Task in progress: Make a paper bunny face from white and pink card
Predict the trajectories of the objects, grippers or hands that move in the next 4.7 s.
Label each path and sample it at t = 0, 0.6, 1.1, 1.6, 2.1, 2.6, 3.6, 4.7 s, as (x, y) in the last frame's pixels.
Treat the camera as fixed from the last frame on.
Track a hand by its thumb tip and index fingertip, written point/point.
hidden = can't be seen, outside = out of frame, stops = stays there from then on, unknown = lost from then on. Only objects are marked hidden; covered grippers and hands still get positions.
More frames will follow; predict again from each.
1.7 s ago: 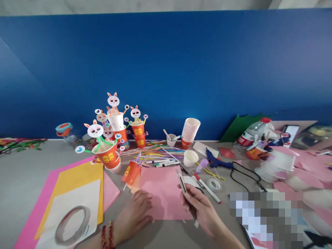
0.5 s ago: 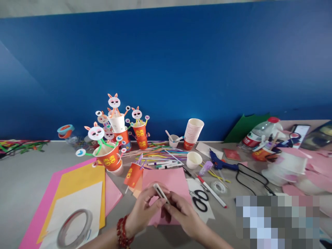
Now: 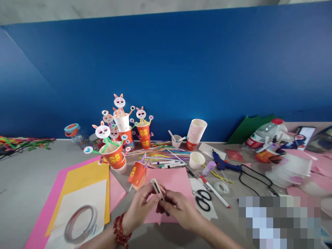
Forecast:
silver utility knife: (158, 190) (163, 189) (169, 194) (172, 185) stops
white cup bunny with orange arms: (122, 122) (122, 122) (122, 122) (122, 122) (122, 123) (120, 122) (112, 109) (120, 122)
red cup bunny with pink arms: (126, 136) (126, 136) (126, 136) (126, 136) (125, 135) (124, 135) (118, 126) (125, 135)
left hand: (161, 194)/(164, 195) (169, 194)/(167, 195) (167, 201)/(170, 197) unknown
right hand: (159, 200)/(158, 209) (167, 200)/(165, 203) (173, 201)/(170, 201) (157, 166)/(156, 161) (131, 131)/(131, 128) (132, 129)/(129, 128) (126, 117)/(124, 118) (132, 129)/(129, 127)

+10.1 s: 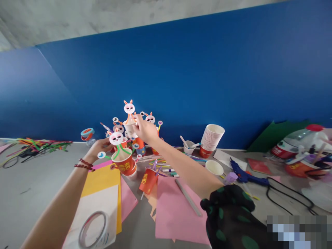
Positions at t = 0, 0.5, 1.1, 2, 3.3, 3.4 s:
white cup bunny with orange arms: (131, 128) (132, 122) (134, 119) (165, 124) (169, 146) (169, 146)
red cup bunny with pink arms: (126, 140) (126, 142) (118, 141) (134, 125) stops
left hand: (116, 142)/(113, 145) (114, 145)/(114, 146) (112, 142)/(114, 139) (131, 122)/(130, 123) (131, 120)/(132, 118) (129, 119)/(130, 118)
right hand: (135, 125)/(135, 116) (136, 118)/(136, 120) (138, 115)/(139, 116) (174, 125)/(174, 126) (178, 148)/(178, 149) (178, 148)/(178, 149)

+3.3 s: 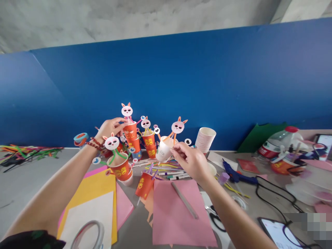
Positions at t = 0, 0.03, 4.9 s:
white cup bunny with orange arms: (165, 149) (165, 149) (173, 169)
left hand: (127, 124)/(128, 123) (126, 124)/(127, 122) (124, 163)/(129, 161)
right hand: (174, 151)/(173, 152) (174, 151)/(173, 152) (183, 170)/(183, 171)

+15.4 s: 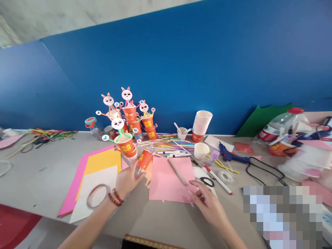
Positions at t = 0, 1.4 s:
red cup with purple straws: (145, 160) (170, 184)
left hand: (143, 172)/(138, 161) (168, 181)/(172, 173)
right hand: (192, 193)/(189, 185) (174, 189)/(173, 180)

